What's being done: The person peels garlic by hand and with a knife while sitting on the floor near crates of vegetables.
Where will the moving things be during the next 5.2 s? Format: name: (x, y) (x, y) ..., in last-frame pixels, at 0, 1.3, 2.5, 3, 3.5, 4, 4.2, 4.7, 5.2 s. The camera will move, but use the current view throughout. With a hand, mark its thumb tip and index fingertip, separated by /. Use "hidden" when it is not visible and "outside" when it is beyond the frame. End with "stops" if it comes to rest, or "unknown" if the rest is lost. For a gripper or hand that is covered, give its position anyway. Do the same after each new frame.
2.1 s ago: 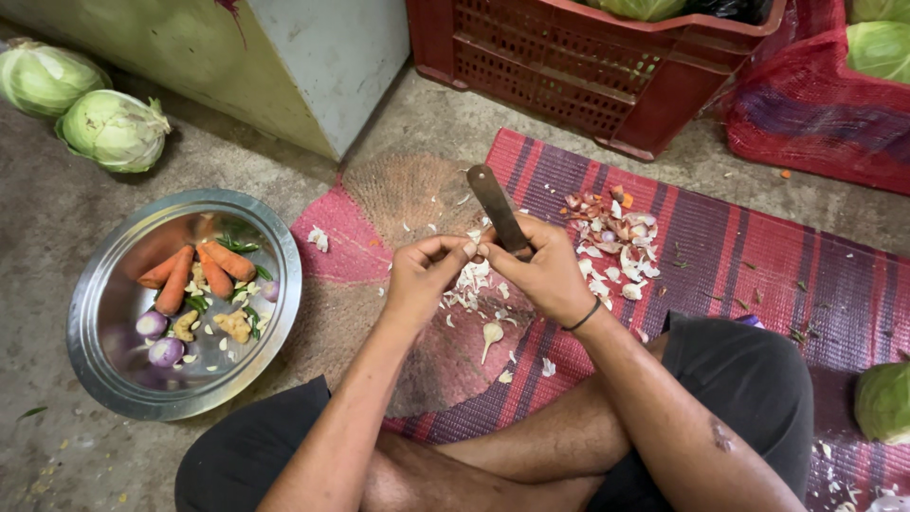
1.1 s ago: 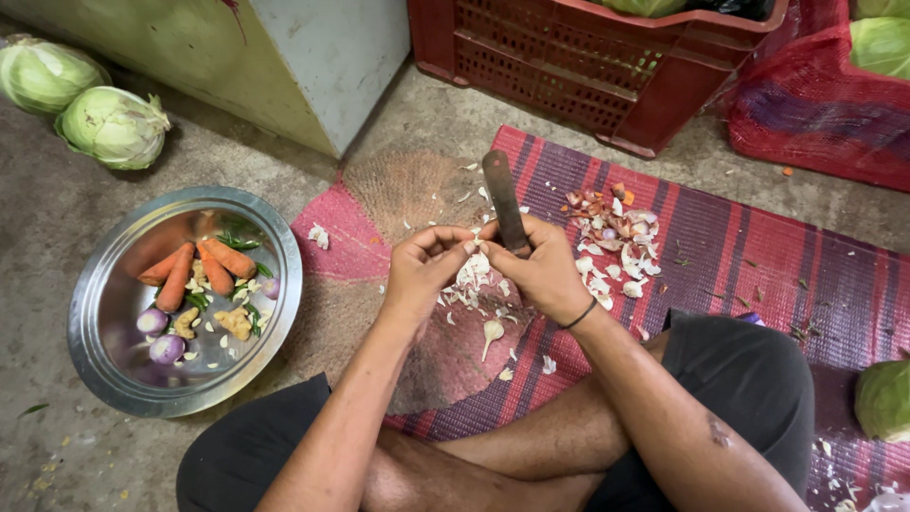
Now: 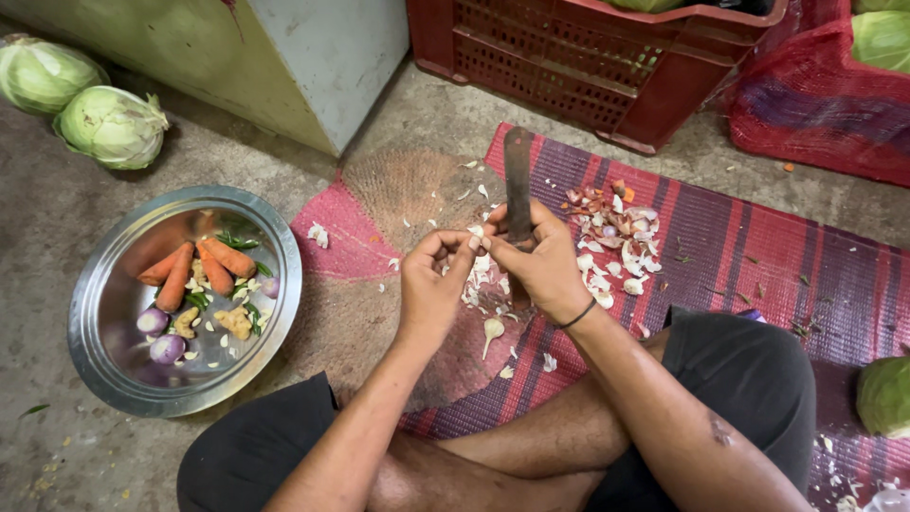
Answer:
right hand: (489, 241)/(495, 217) (490, 250)/(497, 223) (497, 255)/(494, 229) (485, 243)/(482, 241) (492, 242)/(488, 241) (489, 251)/(488, 252) (490, 251)/(489, 254) (500, 242)/(495, 242) (499, 239)/(494, 242)

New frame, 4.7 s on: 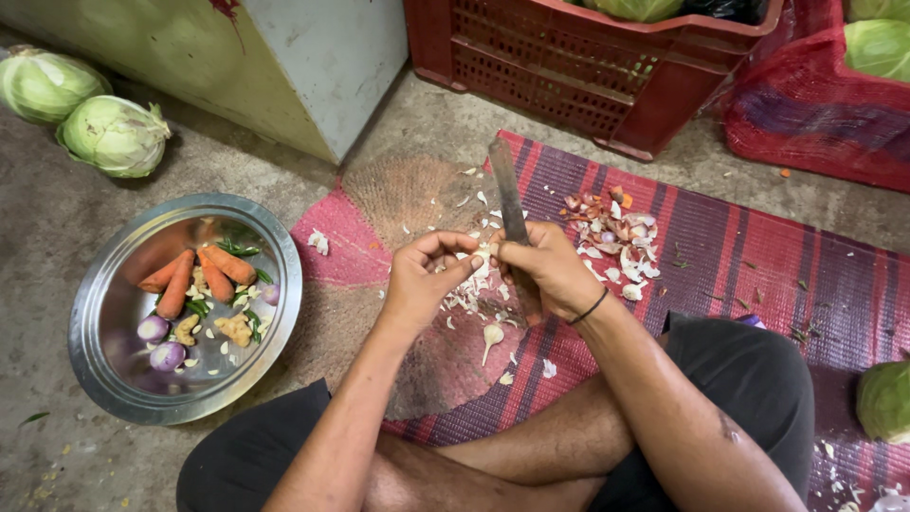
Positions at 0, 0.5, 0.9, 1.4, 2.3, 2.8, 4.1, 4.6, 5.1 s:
knife with wooden handle: (515, 225) (515, 225) (515, 226) (537, 217) (495, 231) (507, 233) (480, 231) stops
small garlic clove: (481, 257) (481, 249) (478, 254) (332, 210) hidden hidden hidden hidden hidden
left hand: (477, 262)/(474, 245) (480, 261)/(478, 242) (477, 260)/(474, 245) (333, 220)/(332, 210) (432, 251)/(431, 209) (444, 238)/(466, 215) (458, 242)/(466, 241) stops
right hand: (499, 249)/(494, 250) (498, 247)/(494, 250) (497, 248)/(491, 249) (513, 238)/(507, 230) (477, 262)/(477, 255) (475, 257)/(474, 258) (480, 245)/(474, 268) stops

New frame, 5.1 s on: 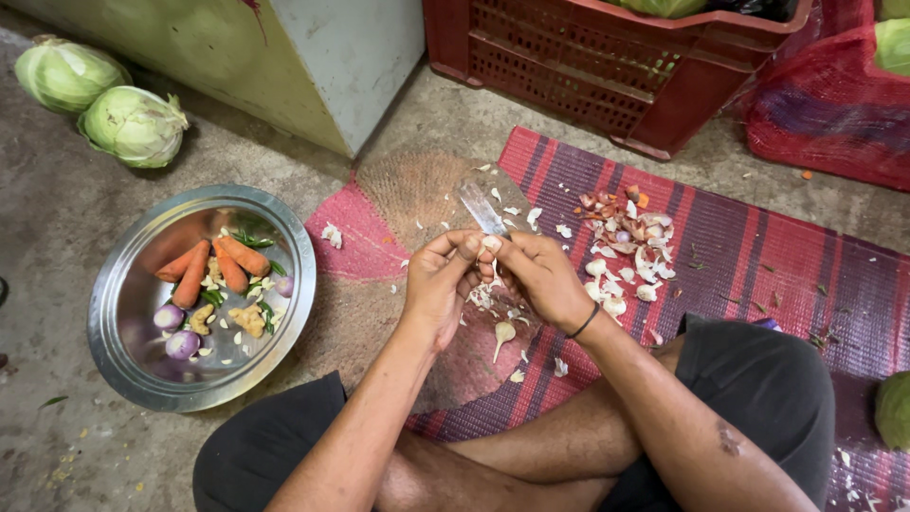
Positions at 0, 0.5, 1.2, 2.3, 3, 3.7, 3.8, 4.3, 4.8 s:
plump garlic clove: (489, 245) (490, 242) (485, 243) (474, 236) (470, 230) (477, 235) (477, 237) (487, 240) (487, 240)
left hand: (473, 239)/(482, 239) (474, 239)/(481, 238) (474, 238)/(481, 238) (461, 239)/(459, 223) (467, 239)/(459, 222) (468, 244)/(464, 227) (467, 243)/(463, 227) (481, 248)/(479, 230) (487, 249)/(485, 235)
right hand: (494, 241)/(487, 269) (500, 240)/(491, 269) (494, 243)/(489, 274) (500, 245)/(495, 240) (510, 248)/(500, 235) (512, 259)/(498, 240) (514, 258)/(498, 240) (498, 250)/(500, 244) (492, 254)/(493, 250)

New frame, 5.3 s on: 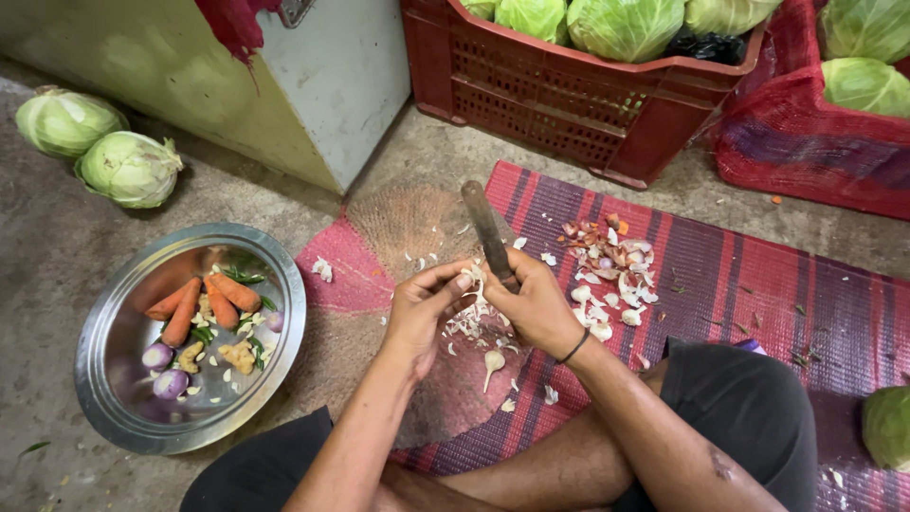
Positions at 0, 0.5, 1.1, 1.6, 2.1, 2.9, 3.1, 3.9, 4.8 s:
knife with wooden handle: (493, 247) (495, 249) (497, 255) (515, 247) (491, 242) (485, 270) (482, 273) (491, 272) (491, 273)
right hand: (483, 282)/(481, 274) (482, 281)/(482, 280) (483, 277)/(480, 282) (500, 257)/(498, 265) (490, 265)/(488, 283) (476, 289)/(505, 286) (477, 291)/(508, 290) (482, 287)/(496, 291) (481, 288)/(490, 287)

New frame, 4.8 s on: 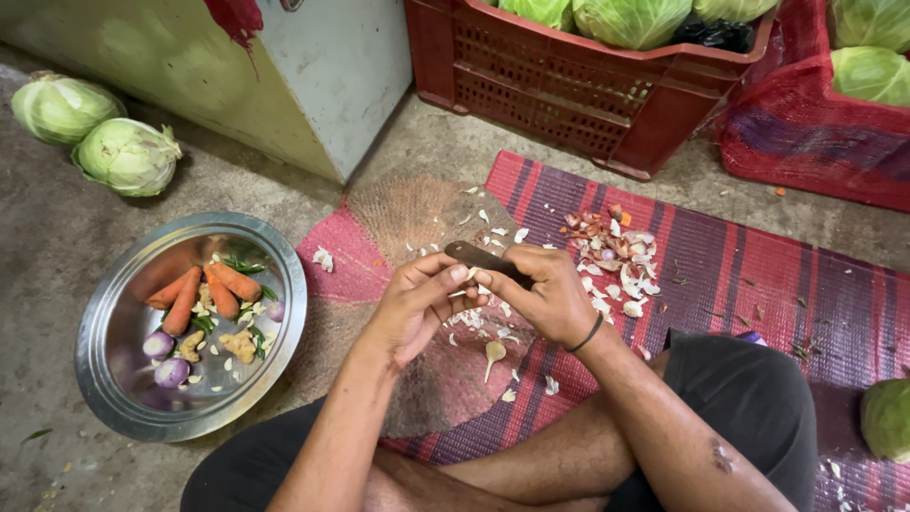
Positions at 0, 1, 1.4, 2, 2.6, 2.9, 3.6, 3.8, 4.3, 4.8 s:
knife with wooden handle: (492, 263) (460, 253) (466, 255) (473, 248) (502, 225) (501, 227) (500, 240) (495, 240) (495, 243) (499, 249)
plump garlic clove: (473, 273) (459, 258) (455, 257) (454, 261) (343, 231) (198, 239) hidden hidden hidden hidden
garlic bulb piece with stem: (495, 351) (495, 351) (495, 351) (495, 351) (495, 351) (495, 351) (494, 346) (485, 276) (473, 260) (479, 269)
left hand: (460, 270)/(472, 268) (444, 260)/(440, 248) (450, 262)/(445, 246) (439, 262)/(446, 251) (345, 229)/(350, 242) (202, 239)/(181, 248) (489, 358)/(500, 338) (476, 283)/(484, 263) (468, 263)/(471, 247) (474, 281)/(481, 252)
right hand: (482, 277)/(491, 277) (482, 274)/(479, 264) (494, 270)/(484, 257) (490, 268)/(494, 270) (508, 248)/(517, 258) (508, 249)/(516, 257) (507, 261)/(513, 267) (496, 267)/(490, 261) (488, 274)/(489, 269) (489, 273)/(488, 268)

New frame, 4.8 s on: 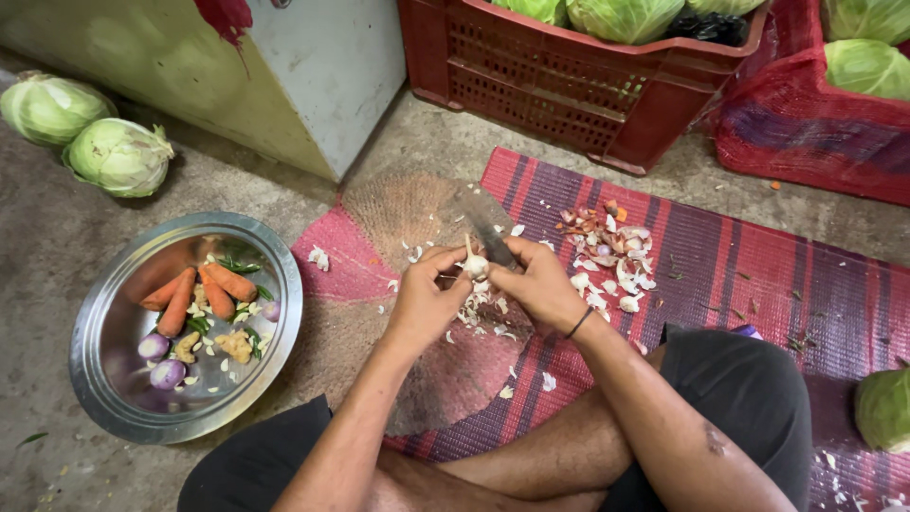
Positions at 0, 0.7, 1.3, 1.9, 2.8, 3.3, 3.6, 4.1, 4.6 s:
knife with wooden handle: (495, 245) (496, 253) (503, 260) (514, 257) (511, 261) (498, 254) (491, 260) (481, 251) (476, 235)
garlic bulb piece with stem: (475, 265) (482, 274) (468, 270) (426, 285) (369, 338) stops
left hand: (471, 277)/(477, 248) (474, 287)/(479, 259) (473, 277)/(477, 255) (439, 296)/(429, 287) (467, 268)/(462, 259) (449, 256)/(452, 242) (462, 269)/(462, 256) (463, 264)/(464, 251) (467, 258)/(465, 245)
right hand: (486, 269)/(484, 264) (478, 278)/(477, 268) (484, 272)/(483, 260) (496, 250)/(493, 250) (485, 261)/(488, 249) (495, 234)/(478, 260) (490, 246)/(484, 288) (482, 249)/(491, 291) (484, 245)/(492, 288)

